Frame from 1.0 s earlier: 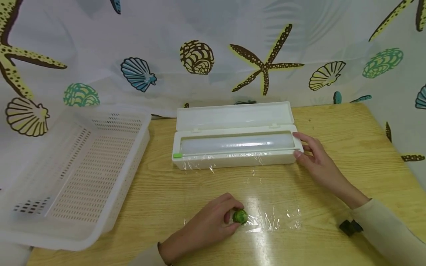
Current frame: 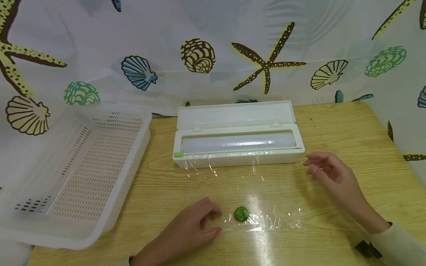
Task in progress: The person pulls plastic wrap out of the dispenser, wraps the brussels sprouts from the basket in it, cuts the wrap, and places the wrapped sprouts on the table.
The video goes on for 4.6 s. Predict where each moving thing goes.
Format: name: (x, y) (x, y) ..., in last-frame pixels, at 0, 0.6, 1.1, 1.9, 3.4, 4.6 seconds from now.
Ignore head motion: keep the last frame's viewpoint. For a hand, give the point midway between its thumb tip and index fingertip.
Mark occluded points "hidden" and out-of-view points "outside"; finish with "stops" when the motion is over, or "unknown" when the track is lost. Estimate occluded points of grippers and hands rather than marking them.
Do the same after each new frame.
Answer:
green brussels sprout: (242, 214) (242, 214) (242, 214) (242, 214) (240, 204) (240, 204)
left hand: (209, 214) (196, 219) (187, 219) (183, 218) (184, 203) (206, 201)
right hand: (288, 160) (274, 206) (271, 217) (279, 215) (274, 192) (253, 195)

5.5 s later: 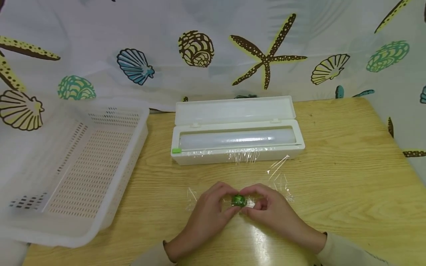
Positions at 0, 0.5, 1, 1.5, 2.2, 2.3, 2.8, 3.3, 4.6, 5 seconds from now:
green brussels sprout: (238, 200) (240, 198) (239, 191) (239, 186) (238, 182) (238, 182) (238, 182) (238, 184) hidden hidden
clear plastic wrap sheet: (239, 185) (240, 183) (238, 180) (238, 178) (238, 177) (238, 176) (237, 176) (235, 179) (215, 186) (215, 186)
left hand: (227, 195) (226, 191) (224, 187) (225, 182) (225, 179) (225, 179) (220, 176) (181, 158) (179, 145) (178, 146)
right hand: (226, 197) (225, 193) (224, 187) (226, 182) (224, 178) (223, 177) (225, 177) (227, 176) (204, 161) (194, 156)

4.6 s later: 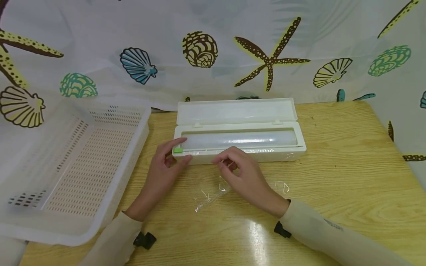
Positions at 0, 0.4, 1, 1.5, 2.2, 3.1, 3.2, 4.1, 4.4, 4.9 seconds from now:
green slide cutter: (178, 150) (178, 150) (178, 150) (178, 150) (177, 150) (181, 150) (181, 150) (196, 150) stops
right hand: (205, 161) (196, 156) (185, 152) (177, 148) (173, 150) (177, 150) (178, 150) (188, 150) stops

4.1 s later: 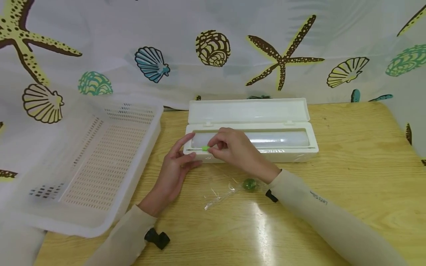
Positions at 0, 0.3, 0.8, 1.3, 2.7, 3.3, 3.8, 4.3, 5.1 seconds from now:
green slide cutter: (206, 149) (205, 148) (207, 149) (214, 148) (236, 148) (247, 148) (252, 148) (255, 148) (270, 148)
right hand: (198, 148) (198, 147) (199, 148) (204, 149) (225, 149) (234, 148) (240, 149) (242, 149) (255, 148)

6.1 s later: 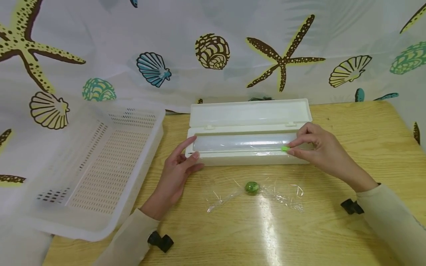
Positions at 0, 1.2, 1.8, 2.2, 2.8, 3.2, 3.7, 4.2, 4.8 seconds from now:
green slide cutter: (285, 149) (290, 148) (293, 148) (298, 148) (307, 148) (308, 148) (310, 148) (314, 147) (314, 147)
right hand: (270, 150) (274, 151) (278, 151) (282, 151) (291, 149) (293, 149) (294, 150) (298, 149) (298, 148)

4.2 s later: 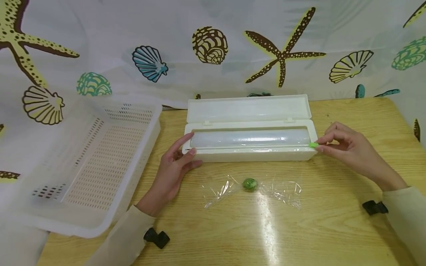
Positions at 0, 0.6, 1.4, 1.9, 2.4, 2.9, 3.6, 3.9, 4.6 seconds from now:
left hand: (185, 140) (185, 148) (203, 176) (221, 185) (233, 178) (236, 178) (235, 180) (235, 181) (234, 184)
right hand: (296, 147) (297, 145) (287, 162) (255, 177) (242, 178) (239, 178) (234, 182) (234, 182) (235, 185)

